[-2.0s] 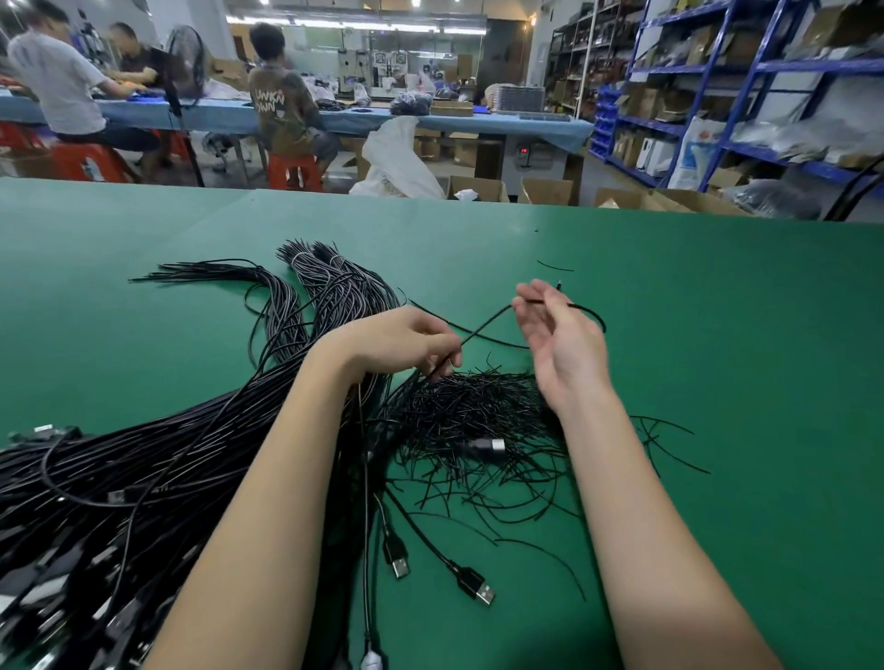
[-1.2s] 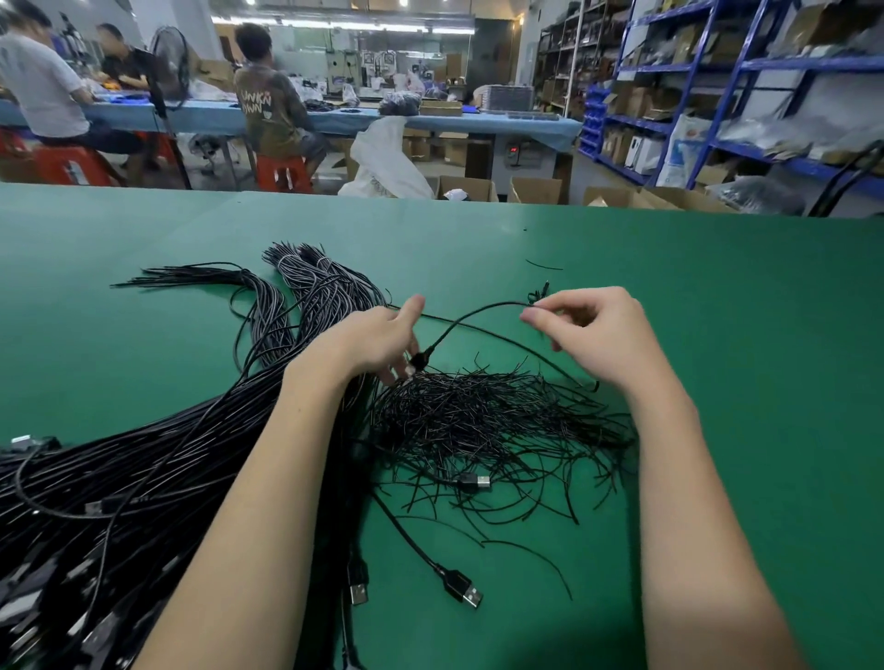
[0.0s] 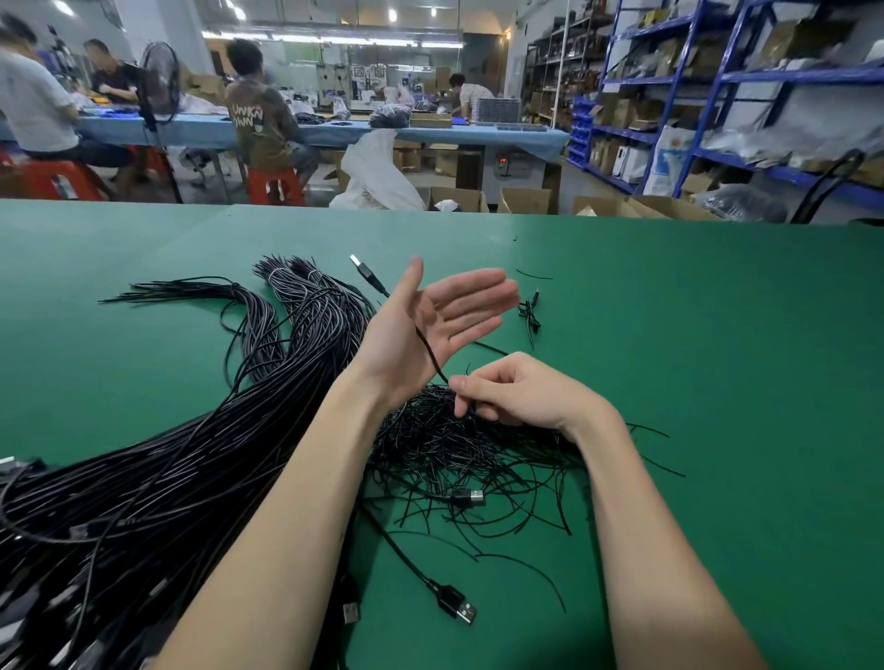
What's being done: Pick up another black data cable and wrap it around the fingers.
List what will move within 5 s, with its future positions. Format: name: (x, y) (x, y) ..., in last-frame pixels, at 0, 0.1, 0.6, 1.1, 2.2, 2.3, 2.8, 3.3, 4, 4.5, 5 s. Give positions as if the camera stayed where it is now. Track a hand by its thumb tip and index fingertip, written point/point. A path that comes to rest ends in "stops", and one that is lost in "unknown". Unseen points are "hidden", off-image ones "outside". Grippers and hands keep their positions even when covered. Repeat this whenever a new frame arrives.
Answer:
black USB data cable: (442, 373) (436, 367) (444, 354) (415, 326) (399, 314) (404, 314) (432, 367) (438, 349) (456, 350) (452, 353) (469, 378)
left hand: (421, 257)/(508, 278) (428, 257)/(516, 287) (464, 294)/(514, 341) (401, 259)/(448, 244) (377, 258)/(435, 260) (378, 258)/(442, 261) (450, 300)/(498, 375) (439, 286)/(491, 334) (480, 334)/(496, 346) (479, 333)/(493, 344) (506, 359)/(521, 362)
right hand: (445, 377)/(461, 418) (441, 373)/(481, 414) (466, 298)/(456, 322) (432, 350)/(430, 383) (433, 303)/(421, 315) (427, 332)/(420, 348) (471, 351)/(473, 352) (482, 315)/(470, 313) (474, 343)/(467, 337) (512, 325)/(518, 324) (470, 324)/(464, 329)

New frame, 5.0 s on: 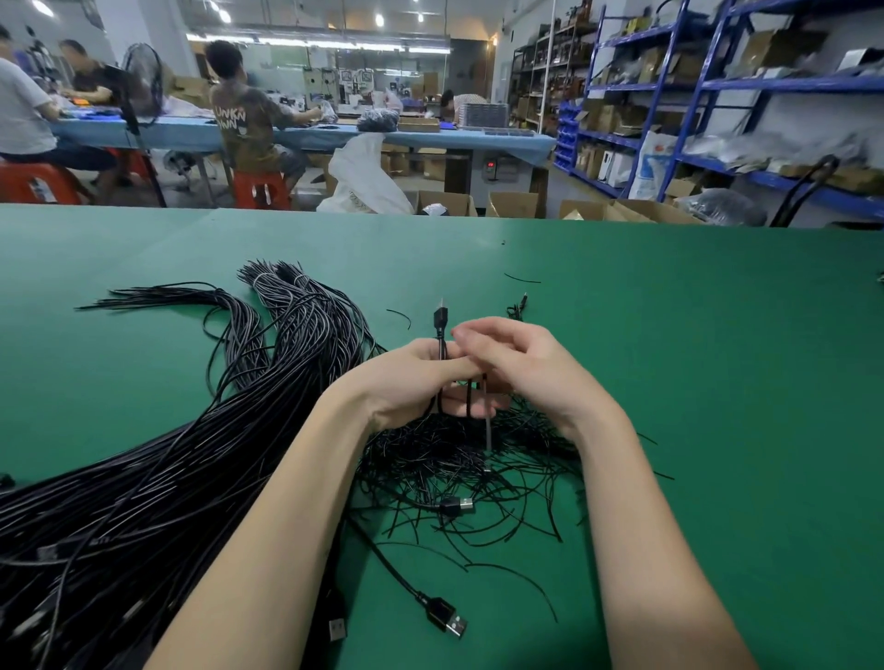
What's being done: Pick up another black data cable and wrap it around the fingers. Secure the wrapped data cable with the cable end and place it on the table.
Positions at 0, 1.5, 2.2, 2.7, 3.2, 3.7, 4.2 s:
black USB data cable: (457, 384) (499, 367) (506, 389) (522, 368) (531, 362) (538, 359) (530, 352)
left hand: (494, 365)/(510, 367) (503, 341)/(527, 342) (516, 402)/(533, 403) (506, 382)/(524, 373) (519, 361)/(513, 388) (531, 361)/(533, 356) (520, 360)/(521, 352)
right hand: (458, 330)/(452, 334) (530, 287)/(489, 315) (500, 304)/(513, 354) (497, 323)/(534, 379) (516, 329)/(543, 364) (527, 336)/(545, 355) (516, 310)/(532, 355)

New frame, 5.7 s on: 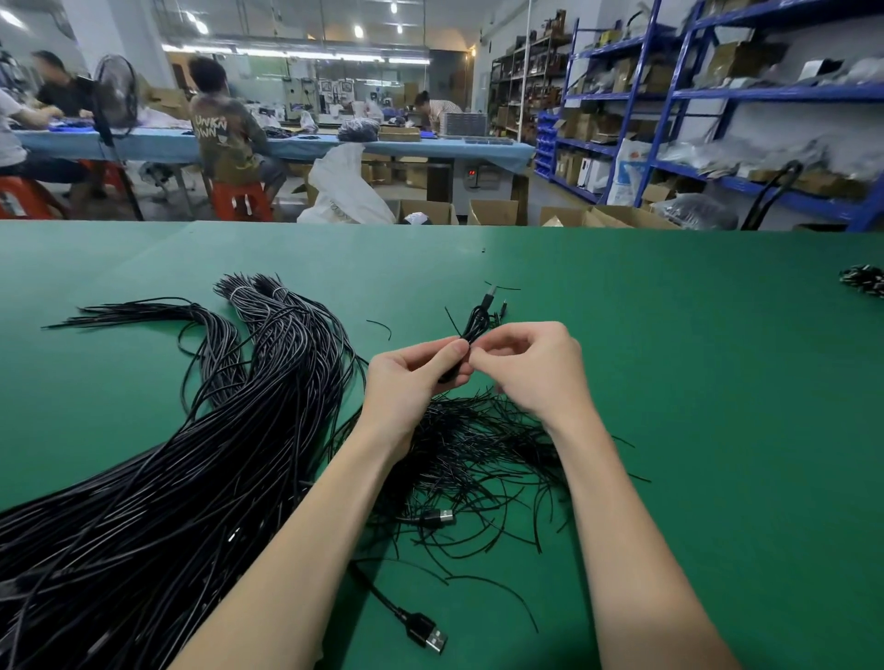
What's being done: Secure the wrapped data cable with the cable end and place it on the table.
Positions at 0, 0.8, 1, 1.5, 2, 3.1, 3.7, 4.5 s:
black USB data cable: (467, 340) (460, 332) (458, 328) (476, 353) (494, 420) (454, 357) stops
black twist tie: (454, 326) (453, 330) (450, 328) (475, 353) (485, 407) (469, 356) (473, 361) (463, 347)
left hand: (462, 348)/(466, 345) (458, 339)/(466, 344) (457, 336)/(463, 339) (473, 358)/(483, 361) (481, 423)/(483, 414) (466, 363)/(468, 356) (465, 366)/(474, 362) (462, 348)/(469, 353)
right hand: (471, 355)/(470, 353) (468, 349)/(467, 361) (462, 344)/(456, 356) (484, 361)/(476, 364) (472, 401)/(477, 403) (473, 358)/(471, 358) (473, 362)/(476, 365) (468, 344)/(472, 346)

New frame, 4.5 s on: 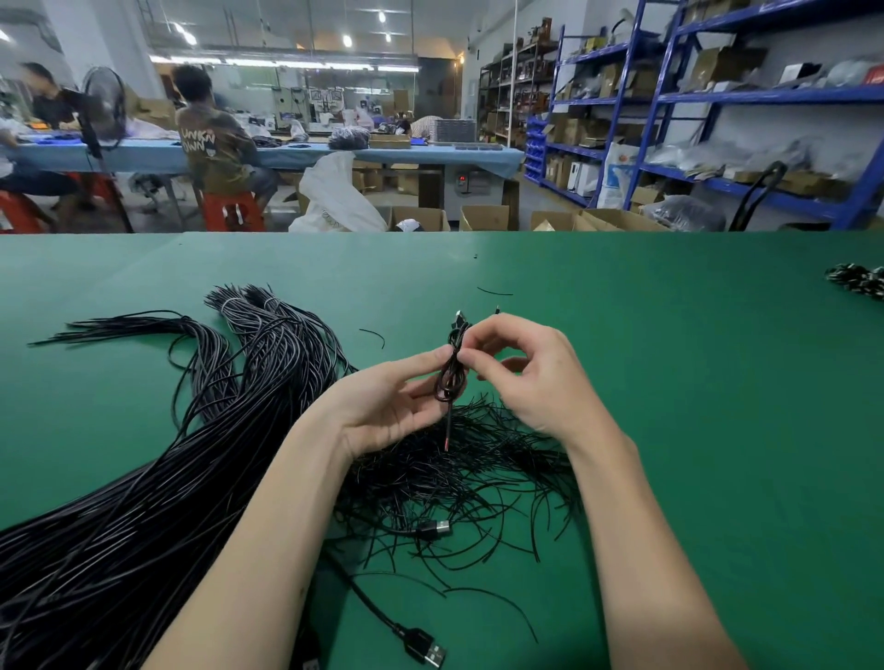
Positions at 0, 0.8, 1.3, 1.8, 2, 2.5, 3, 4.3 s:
black USB data cable: (452, 366) (479, 343) (465, 360) (468, 361) (485, 362) (454, 358) (466, 359) (448, 359)
black twist tie: (456, 356) (484, 354) (474, 360) (472, 361) (486, 372) (458, 358) (473, 363) (455, 359)
left hand: (455, 357)/(462, 362) (475, 360)/(480, 341) (468, 365)/(471, 352) (467, 365)/(469, 353) (473, 372)/(479, 356) (453, 356)/(454, 344) (465, 364)/(470, 345) (448, 357)/(447, 346)
right hand: (461, 353)/(464, 355) (481, 347)/(477, 355) (491, 348)/(484, 352) (474, 357)/(477, 365) (477, 381)/(478, 380) (457, 355)/(465, 356) (470, 367)/(472, 371) (462, 358)/(459, 367)

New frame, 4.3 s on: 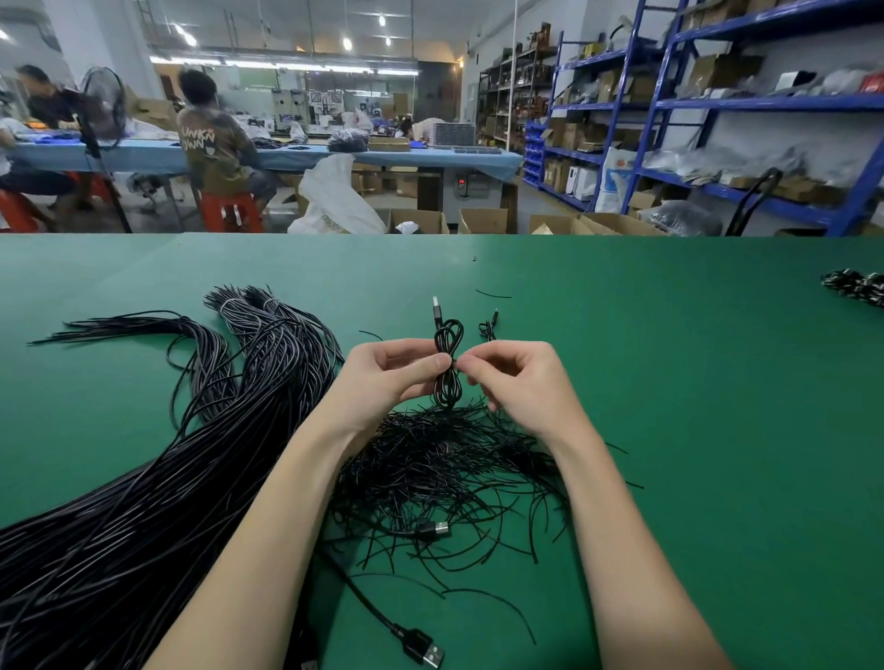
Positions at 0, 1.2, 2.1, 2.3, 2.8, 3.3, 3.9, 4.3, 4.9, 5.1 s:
black USB data cable: (447, 362) (452, 360) (436, 363) (429, 365) (430, 380) (434, 360) (427, 351) (422, 350) (463, 373) (479, 345)
black twist tie: (454, 362) (461, 361) (446, 366) (448, 364) (446, 375) (447, 357) (440, 356) (435, 355) (469, 374) (485, 345)
left hand: (447, 360)/(447, 349) (455, 362)/(456, 344) (436, 361)/(434, 352) (435, 360)/(438, 358) (439, 377)/(449, 381) (439, 364)/(439, 351) (437, 351)/(426, 343) (429, 352)/(418, 337) (418, 356)/(424, 355) (427, 359)/(433, 364)
right hand: (461, 361)/(458, 370) (457, 364)/(458, 362) (449, 366)/(448, 380) (454, 365)/(445, 374) (450, 383)/(449, 374) (450, 355)/(449, 359) (445, 359)/(442, 365) (422, 368)/(430, 355) (468, 378)/(472, 371) (486, 343)/(491, 346)

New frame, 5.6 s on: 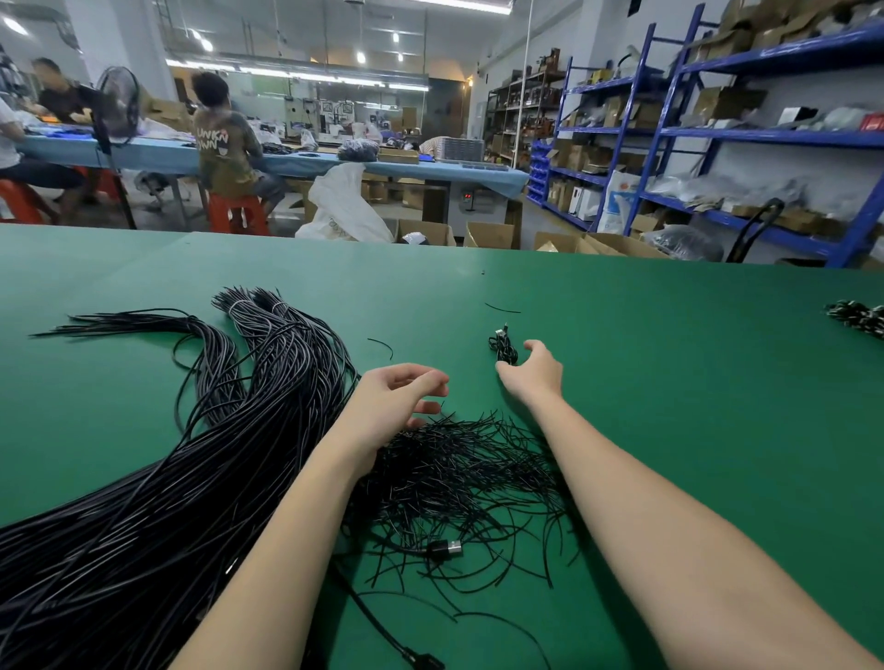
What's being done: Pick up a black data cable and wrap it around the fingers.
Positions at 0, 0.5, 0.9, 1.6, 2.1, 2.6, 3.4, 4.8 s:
black USB data cable: hidden hidden hidden hidden hidden (375, 395) (458, 377) (437, 383)
left hand: (440, 371)/(447, 379) (441, 373)/(449, 382) (441, 376)/(449, 385) (359, 409)/(340, 394) (368, 415)/(347, 401) (362, 368)/(359, 403) (462, 423)/(460, 450) (401, 278)/(488, 288)
right hand: (503, 363)/(527, 343) (474, 369)/(502, 347) (469, 374)/(477, 352) (442, 409)/(427, 405) (431, 413)/(415, 416) (414, 396)/(408, 394) (467, 341)/(458, 346) (447, 404)/(430, 454)

